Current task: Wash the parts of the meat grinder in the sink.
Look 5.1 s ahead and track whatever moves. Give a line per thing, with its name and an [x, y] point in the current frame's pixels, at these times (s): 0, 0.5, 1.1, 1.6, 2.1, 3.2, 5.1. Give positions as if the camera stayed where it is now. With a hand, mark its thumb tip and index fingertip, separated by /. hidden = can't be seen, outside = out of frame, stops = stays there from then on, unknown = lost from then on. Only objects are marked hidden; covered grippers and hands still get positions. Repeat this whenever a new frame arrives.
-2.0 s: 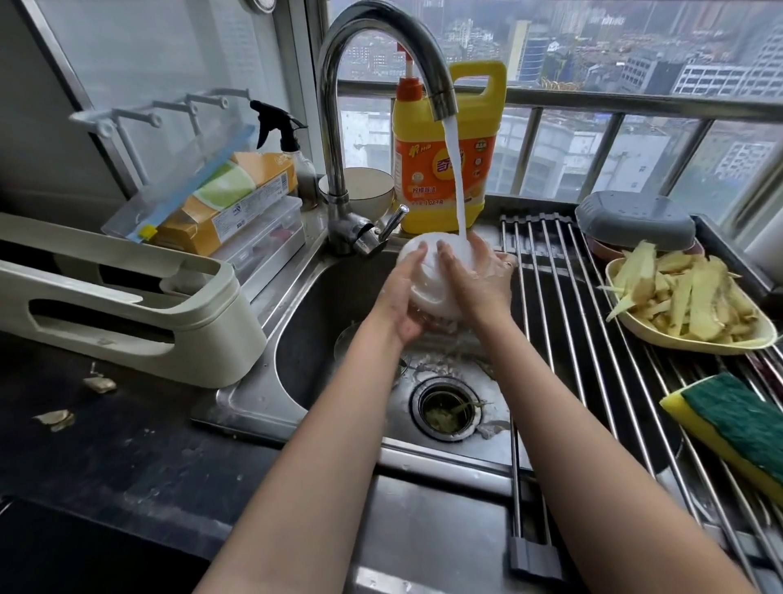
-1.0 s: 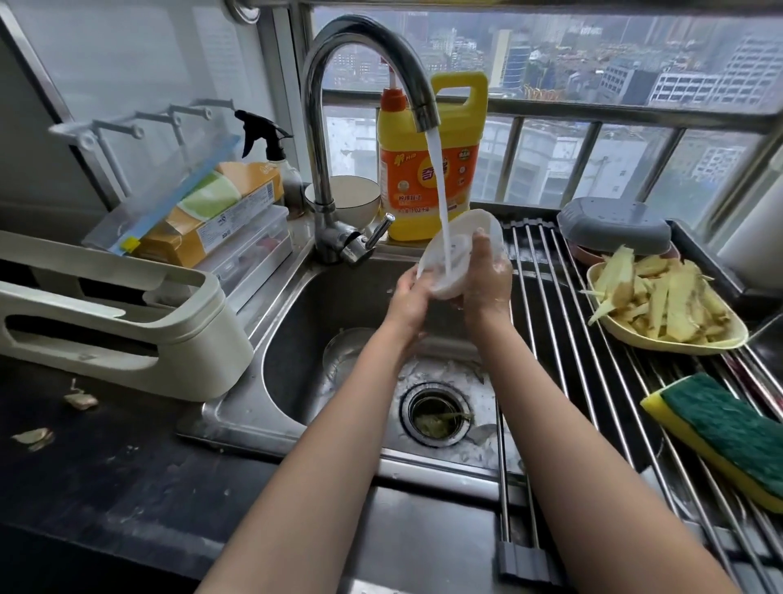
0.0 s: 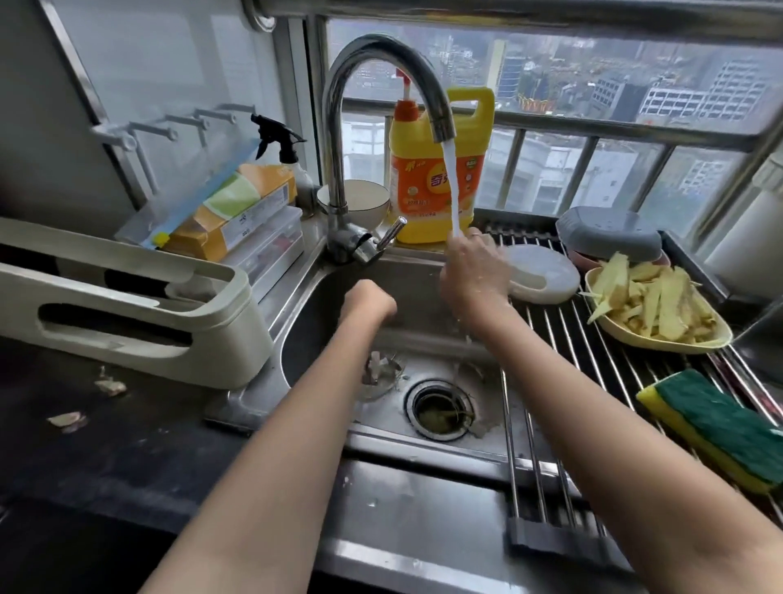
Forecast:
grinder blade with white shaft: [377, 366] [377, 366] [428, 308] [455, 294] [456, 276] [455, 283] [536, 315]
clear plastic grinder bowl: [373, 370] [373, 370] [373, 370] [373, 370] [373, 370] [373, 370] [387, 337]
left hand: [382, 309]/[384, 302] [344, 337]/[358, 335] [355, 314]/[377, 309] [351, 321]/[373, 311] [356, 321]/[380, 316] [362, 322]/[384, 320] [350, 345]/[343, 333]
right hand: [454, 262]/[455, 246] [379, 354]/[377, 339] [433, 304]/[438, 295] [448, 275]/[465, 280] [462, 263]/[460, 275] [459, 267]/[461, 279] [407, 335]/[417, 307]

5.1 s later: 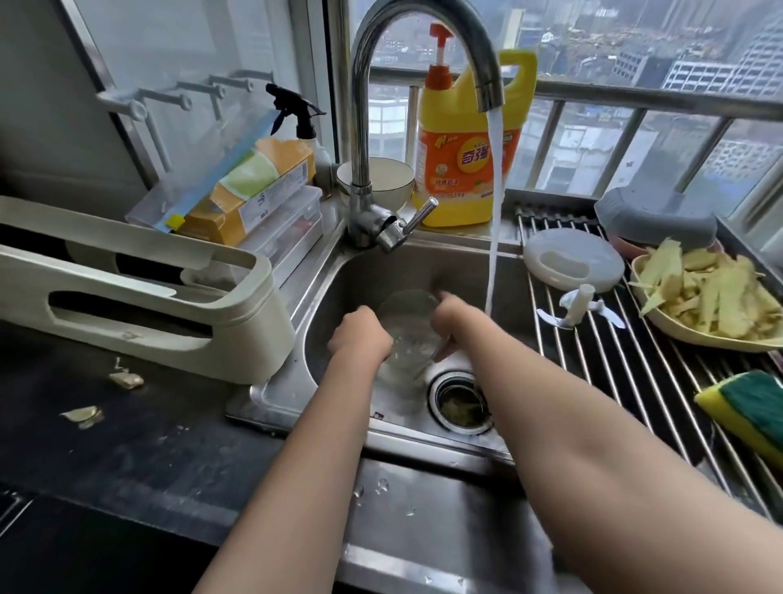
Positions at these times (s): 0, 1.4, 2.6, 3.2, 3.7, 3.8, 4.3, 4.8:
clear plastic grinder bowl: [411, 328] [456, 287] [444, 296] [426, 293] [460, 299] [461, 297] [453, 283] [451, 284]
left hand: [372, 335]/[364, 322] [418, 235]/[422, 248] [416, 315]/[400, 264] [381, 301]/[381, 288] [431, 286]/[420, 270] [423, 318]/[414, 278] [422, 303]/[428, 281] [437, 251]/[463, 255]
right hand: [430, 325]/[440, 295] [495, 276]/[475, 283] [493, 265]/[486, 292] [454, 314]/[469, 307] [468, 312]/[493, 308] [460, 331]/[486, 307] [482, 275]/[486, 262] [422, 308]/[451, 263]

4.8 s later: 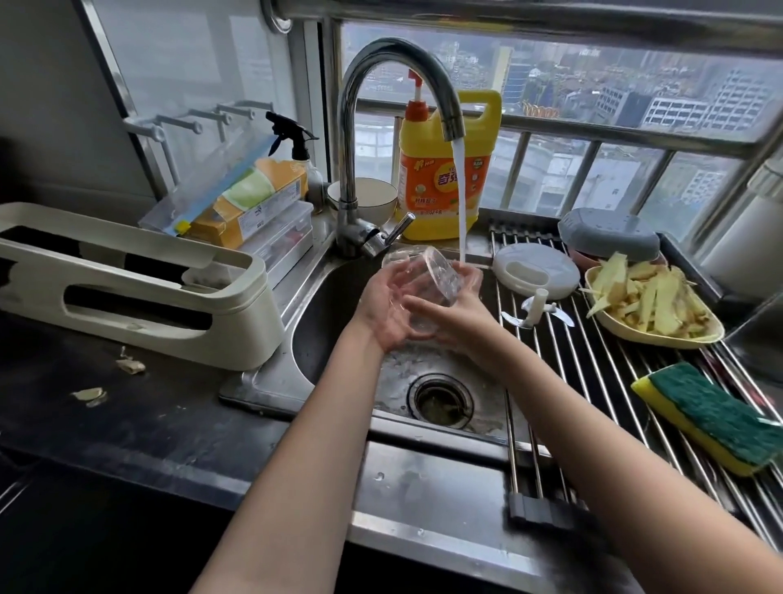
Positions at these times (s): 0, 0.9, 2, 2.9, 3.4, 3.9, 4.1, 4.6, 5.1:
clear plastic grinder bowl: [422, 284] [428, 302] [416, 281] [433, 277] [428, 278] [448, 276] [446, 281] [428, 277] [432, 335]
left hand: [412, 258]/[437, 263] [386, 307]/[405, 268] [388, 279]/[396, 271] unknown
right hand: [397, 307]/[425, 268] [464, 271]/[451, 284] [473, 298]/[437, 303] [463, 283]/[445, 294] [446, 289]/[421, 291] [465, 296]/[442, 291] [462, 288]/[448, 287] [465, 266]/[443, 264] [434, 305]/[425, 306]

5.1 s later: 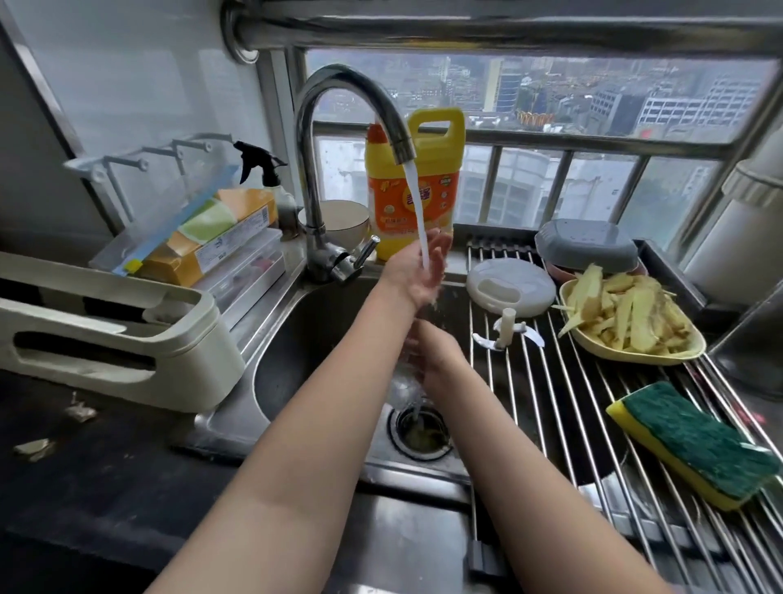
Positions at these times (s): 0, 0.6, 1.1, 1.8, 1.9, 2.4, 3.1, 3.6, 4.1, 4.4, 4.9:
clear plastic grinder bowl: [404, 361] [415, 327] [375, 307] [409, 308] [388, 330] [392, 317] [373, 317] [393, 324] [375, 358] [398, 303] [507, 391]
chrome faucet lever: [366, 252] [366, 252] [366, 252] [366, 252] [366, 252] [366, 252] [366, 252] [369, 232] [350, 234] stops
left hand: [423, 230]/[442, 237] [415, 293]/[424, 314] [349, 339]/[354, 310] [327, 285]/[367, 304] [333, 285]/[372, 308] [382, 343]/[378, 345] [353, 285]/[373, 287] [324, 237]/[366, 226] [308, 272]/[333, 273] [305, 346]/[322, 340] [340, 373]/[333, 363]
right hand: [405, 329]/[395, 330] [415, 306]/[400, 315] [423, 296]/[429, 290] [447, 294]/[431, 307] [434, 290]/[423, 313] [398, 301]/[412, 294] [340, 322]/[397, 270] [377, 298]/[420, 303] [339, 359]/[394, 310] [355, 317]/[393, 236] [440, 424]/[465, 311]

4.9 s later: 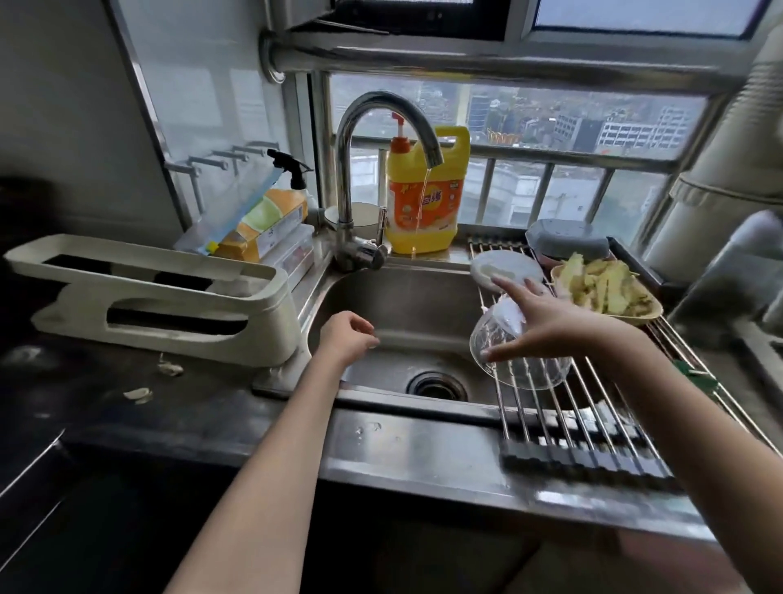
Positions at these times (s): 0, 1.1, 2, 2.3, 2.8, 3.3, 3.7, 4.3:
grinder blade with white shaft: [514, 296] [514, 296] [514, 296] [481, 296] [421, 295] [398, 336] [411, 335] [406, 331]
clear plastic grinder bowl: [519, 344] [531, 335] [401, 279] [398, 298] [402, 333] [404, 327] stops
left hand: [376, 343]/[370, 333] [370, 325]/[367, 321] [363, 272]/[427, 297] [385, 300]/[385, 306] [398, 322]/[389, 328] [380, 295]/[386, 311] [384, 293]/[397, 313] [376, 296]/[389, 312]
right hand: [476, 360]/[484, 283] [393, 311]/[384, 310] [414, 295]/[421, 242] [483, 286]/[469, 259] [426, 283]/[424, 276] [408, 324]/[398, 320] [395, 293]/[428, 312] [456, 249]/[476, 232]

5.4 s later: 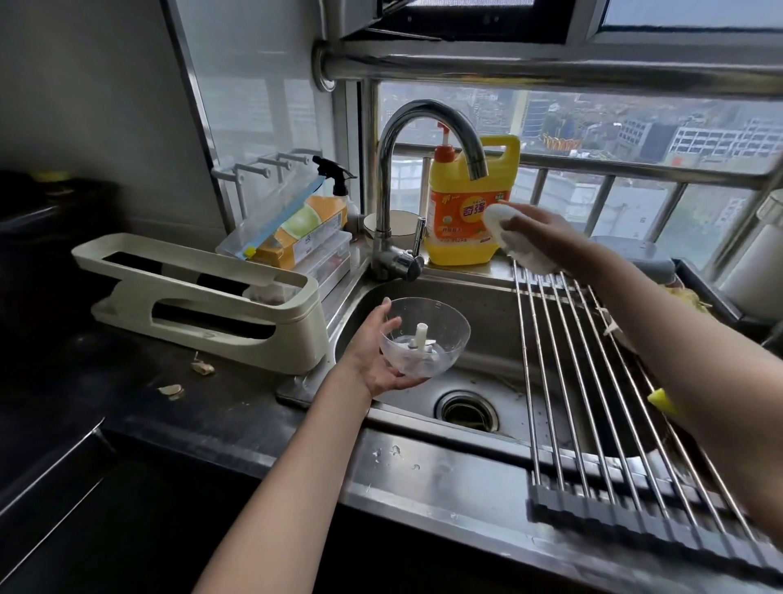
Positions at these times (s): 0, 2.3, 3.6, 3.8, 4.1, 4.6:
round white grinder lid: [519, 238] [385, 295] [382, 285] [381, 292] [383, 295] [371, 277]
clear plastic grinder bowl: [423, 337] [396, 321] [396, 315] [396, 320] [398, 322] [388, 313]
left hand: [394, 300]/[409, 322] [362, 276]/[401, 276] [365, 282]/[402, 287] [359, 280]/[400, 282] [361, 278]/[404, 279] [350, 269]/[390, 266]
right hand: [496, 222]/[492, 211] [384, 348]/[360, 265] [373, 308]/[356, 251] [376, 322]/[356, 262] [374, 321]/[358, 262] [345, 268]/[371, 249]

